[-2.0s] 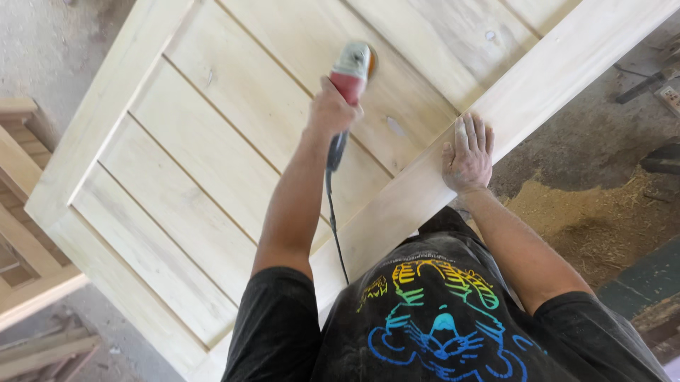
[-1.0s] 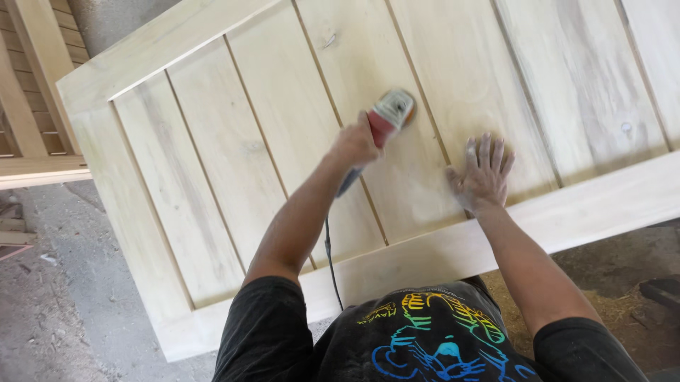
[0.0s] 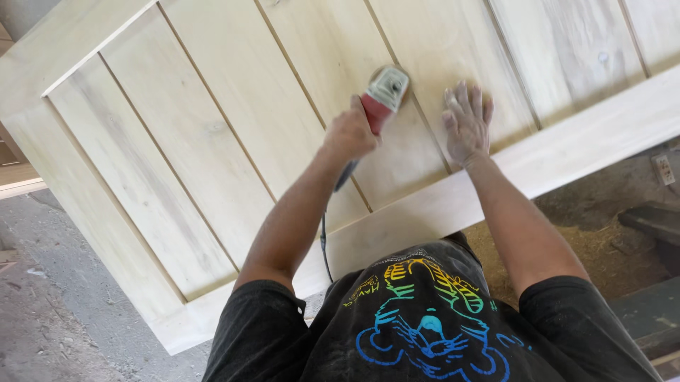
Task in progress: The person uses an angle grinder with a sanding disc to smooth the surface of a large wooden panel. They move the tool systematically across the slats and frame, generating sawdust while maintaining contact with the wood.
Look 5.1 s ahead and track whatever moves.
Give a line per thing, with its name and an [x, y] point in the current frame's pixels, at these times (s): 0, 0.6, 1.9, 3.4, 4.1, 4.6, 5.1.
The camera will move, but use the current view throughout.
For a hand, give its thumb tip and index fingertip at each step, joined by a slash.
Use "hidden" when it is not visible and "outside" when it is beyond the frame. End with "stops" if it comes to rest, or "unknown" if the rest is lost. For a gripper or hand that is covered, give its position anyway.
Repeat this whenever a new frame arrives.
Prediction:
red and grey corded angle grinder with sanding disc: [374, 112] [406, 186] outside [239, 75] [277, 136] [320, 225] [273, 254]
left hand: [377, 137]/[357, 106] [394, 202]/[390, 175] [264, 15]/outside [251, 98]/[224, 73] [280, 156]/[258, 128] [311, 244]/[306, 217] [263, 273]/[260, 243]
right hand: [447, 112]/[449, 91] [454, 138]/[452, 121] [396, 147]/[412, 109] [354, 126]/[380, 90] [352, 123]/[378, 85] [360, 176]/[372, 146] [341, 197]/[360, 168]

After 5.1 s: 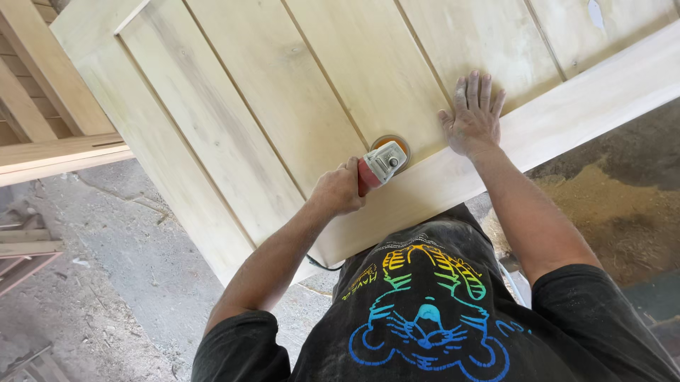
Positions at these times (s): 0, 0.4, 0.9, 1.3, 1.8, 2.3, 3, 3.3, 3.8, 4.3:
red and grey corded angle grinder with sanding disc: [369, 175] [340, 119] [283, 3] outside [371, 122] [340, 25] [341, 39] [374, 157] [316, 182] [244, 66]
left hand: [359, 196]/[353, 165] [341, 142]/[326, 117] [299, 29]/[267, 2] outside [372, 143]/[354, 121] [345, 47]/[322, 24] [349, 65]/[325, 38] [369, 180]/[358, 148] [312, 203]/[303, 173] [254, 88]/[227, 61]
right hand: [440, 112]/[462, 78] [407, 106]/[416, 68] [397, 89]/[406, 50] [400, 82]/[408, 46] [433, 47]/[430, 31] [420, 61]/[431, 28] [427, 49]/[428, 28] [420, 83]/[424, 54] [368, 148]/[385, 117] [354, 154]/[378, 119]

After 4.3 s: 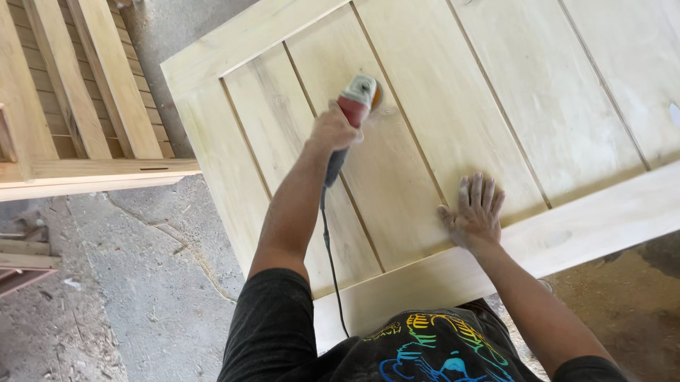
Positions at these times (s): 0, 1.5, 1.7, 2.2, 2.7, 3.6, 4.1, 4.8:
red and grey corded angle grinder with sanding disc: [352, 112] [398, 251] [365, 256] [311, 138] [302, 69] [382, 216] [335, 57] [370, 203]
left hand: [358, 133]/[335, 106] [389, 267]/[384, 240] [357, 278]/[350, 246] [315, 160]/[297, 136] [313, 94]/[288, 70] [377, 238]/[366, 210] [345, 80]/[319, 54] [367, 224]/[354, 198]
right hand: [440, 206]/[467, 176] [449, 205]/[468, 179] [425, 215]/[438, 183] [411, 208]/[428, 177] [412, 204]/[428, 174] [456, 194]/[473, 176] [430, 191]/[454, 167] [435, 188]/[452, 166]

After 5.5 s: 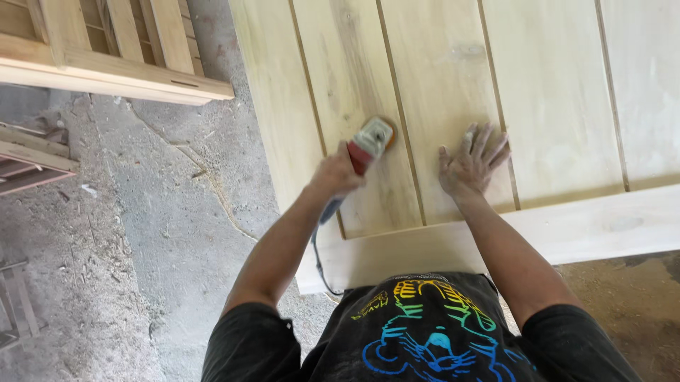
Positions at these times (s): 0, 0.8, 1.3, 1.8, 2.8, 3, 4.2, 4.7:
red and grey corded angle grinder with sanding disc: [358, 157] [345, 28] [373, 189] [355, 214] [308, 35] [316, 86] [305, 96] [290, 10]
left hand: [361, 178]/[346, 149] [352, 57]/[332, 28] [369, 207]/[359, 183] [348, 235]/[342, 206] [316, 58]/[303, 44] [321, 109]/[303, 79] [312, 124]/[297, 97] [302, 39]/[278, 13]
right hand: [441, 148]/[475, 122] [440, 150]/[474, 124] [440, 150]/[473, 125] [417, 168]/[428, 142] [398, 173]/[402, 148] [398, 173]/[402, 147] [399, 180]/[403, 155] [400, 176]/[403, 153]

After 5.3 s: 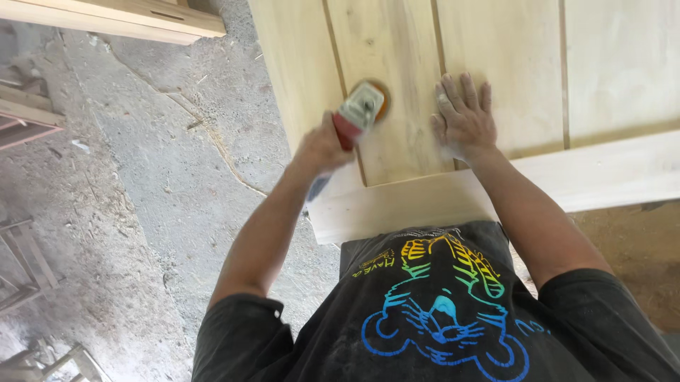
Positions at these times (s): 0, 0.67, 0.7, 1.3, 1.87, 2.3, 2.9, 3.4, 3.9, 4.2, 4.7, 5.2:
red and grey corded angle grinder with sanding disc: [346, 127] [422, 170] [423, 171] [371, 167] [386, 173] [386, 172] [432, 152] [441, 63] [484, 171] [563, 181] [598, 216] [626, 267]
left hand: [353, 154]/[337, 123] [408, 193]/[407, 156] [410, 194]/[410, 157] [371, 190]/[359, 157] [383, 195]/[373, 163] [381, 195]/[371, 162] [421, 174]/[417, 141] [460, 60]/[465, 22] [496, 162]/[471, 139] [517, 209]/[494, 190] [574, 226]/[569, 204] [585, 242]/[610, 216]
right hand: [434, 117]/[440, 87] [508, 139]/[540, 108] [509, 139]/[541, 108] [500, 142]/[536, 109] [504, 139]/[540, 104] [503, 142]/[537, 108] [533, 147]/[560, 118] [543, 144]/[579, 116] [501, 215]/[469, 179] [566, 223]/[538, 180] [617, 283]/[615, 222] outside/[672, 261]

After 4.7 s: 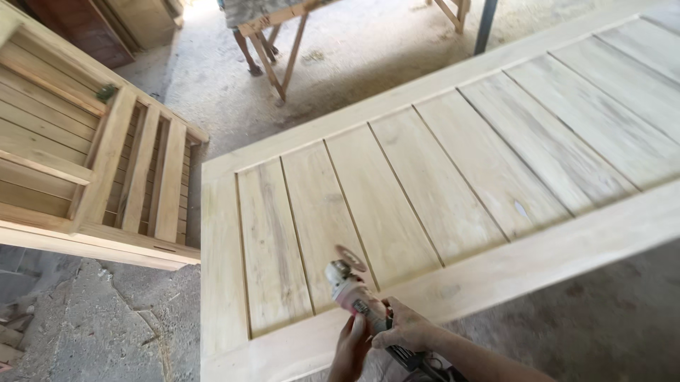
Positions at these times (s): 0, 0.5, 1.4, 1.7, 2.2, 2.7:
red and grey corded angle grinder with sanding disc: [368, 309] [374, 332] [378, 344] outside [248, 359] hidden
left hand: [360, 320]/[368, 313] [346, 317]/[364, 303] [374, 341]/[378, 328] outside/[321, 377] outside outside
right hand: [375, 347]/[377, 311] [415, 348]/[394, 321] [449, 341]/[417, 324] outside [256, 380]/[261, 363] [216, 354]/[226, 336]

